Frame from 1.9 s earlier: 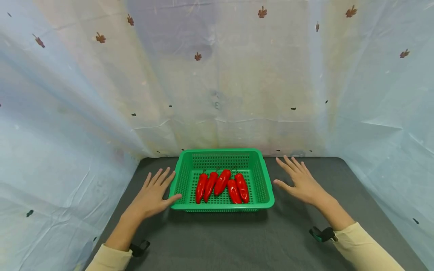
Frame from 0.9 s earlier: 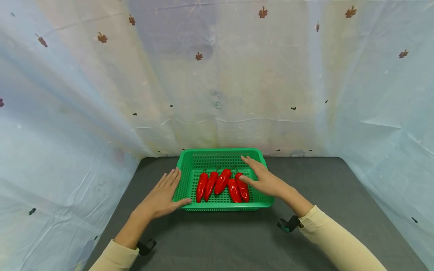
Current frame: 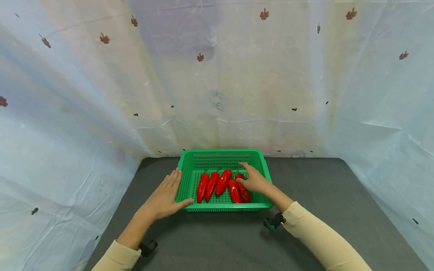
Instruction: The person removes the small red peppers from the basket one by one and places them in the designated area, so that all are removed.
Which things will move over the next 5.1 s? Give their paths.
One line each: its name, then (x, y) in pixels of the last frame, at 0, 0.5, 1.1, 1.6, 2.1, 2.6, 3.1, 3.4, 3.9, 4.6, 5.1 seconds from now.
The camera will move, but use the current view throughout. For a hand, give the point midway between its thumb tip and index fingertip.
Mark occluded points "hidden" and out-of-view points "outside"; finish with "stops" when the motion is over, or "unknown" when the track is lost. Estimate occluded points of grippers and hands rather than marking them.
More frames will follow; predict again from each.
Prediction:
small red pepper: (243, 189) (243, 189) (244, 187) (243, 187) (242, 183) (243, 174) (257, 168) (269, 167) (283, 169) (287, 180) (286, 184)
right hand: (235, 172) (236, 177) (236, 179) (236, 180) (235, 174) (238, 165) (252, 159) (265, 158) (278, 160) (281, 172) (281, 176)

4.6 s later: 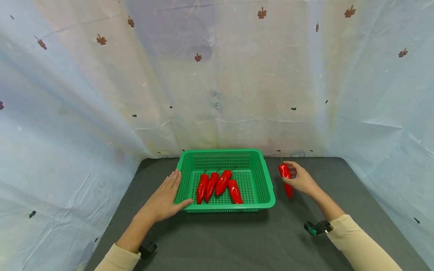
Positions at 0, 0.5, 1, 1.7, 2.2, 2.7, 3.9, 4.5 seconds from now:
right hand: (281, 172) (281, 176) (281, 177) (282, 177) (284, 173) (279, 166) (248, 163) (234, 173)

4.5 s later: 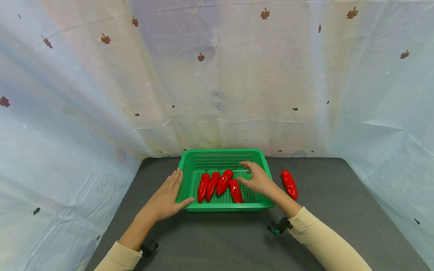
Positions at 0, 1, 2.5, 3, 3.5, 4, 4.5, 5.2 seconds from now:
small red pepper: (235, 191) (235, 191) (236, 191) (236, 191) (235, 189) (235, 186) (237, 181) (250, 175)
right hand: (236, 172) (230, 181) (231, 189) (231, 188) (230, 184) (230, 178) (233, 172) (247, 167)

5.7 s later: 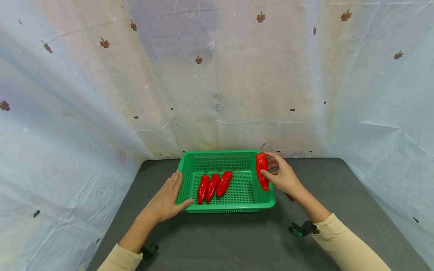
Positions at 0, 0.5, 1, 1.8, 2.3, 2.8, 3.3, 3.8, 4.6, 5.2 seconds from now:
small red pepper: (262, 171) (275, 173) (286, 174) (299, 178) (299, 183) stops
right hand: (261, 163) (273, 164) (285, 166) (297, 171) (297, 175) (297, 177) (298, 178) (298, 179) (282, 164) (259, 161)

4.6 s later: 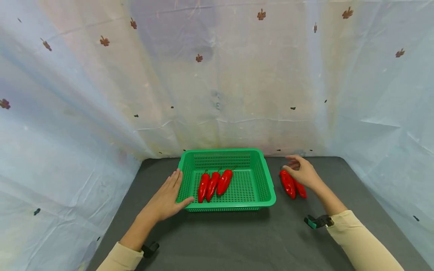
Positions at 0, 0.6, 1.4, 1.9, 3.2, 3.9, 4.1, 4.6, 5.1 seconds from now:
right hand: (282, 163) (260, 160) (234, 163) (227, 165) (224, 175) (222, 178) stops

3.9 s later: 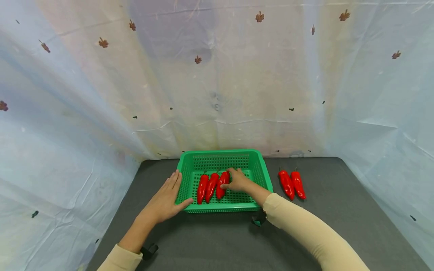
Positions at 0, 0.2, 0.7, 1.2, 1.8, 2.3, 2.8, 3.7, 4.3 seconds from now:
small red pepper: (223, 184) (222, 186) (222, 186) (223, 187) (225, 185) (226, 179) (235, 171) (266, 163) (289, 164)
right hand: (221, 179) (219, 179) (219, 179) (219, 181) (220, 178) (222, 171) (233, 162) (264, 154) (289, 155)

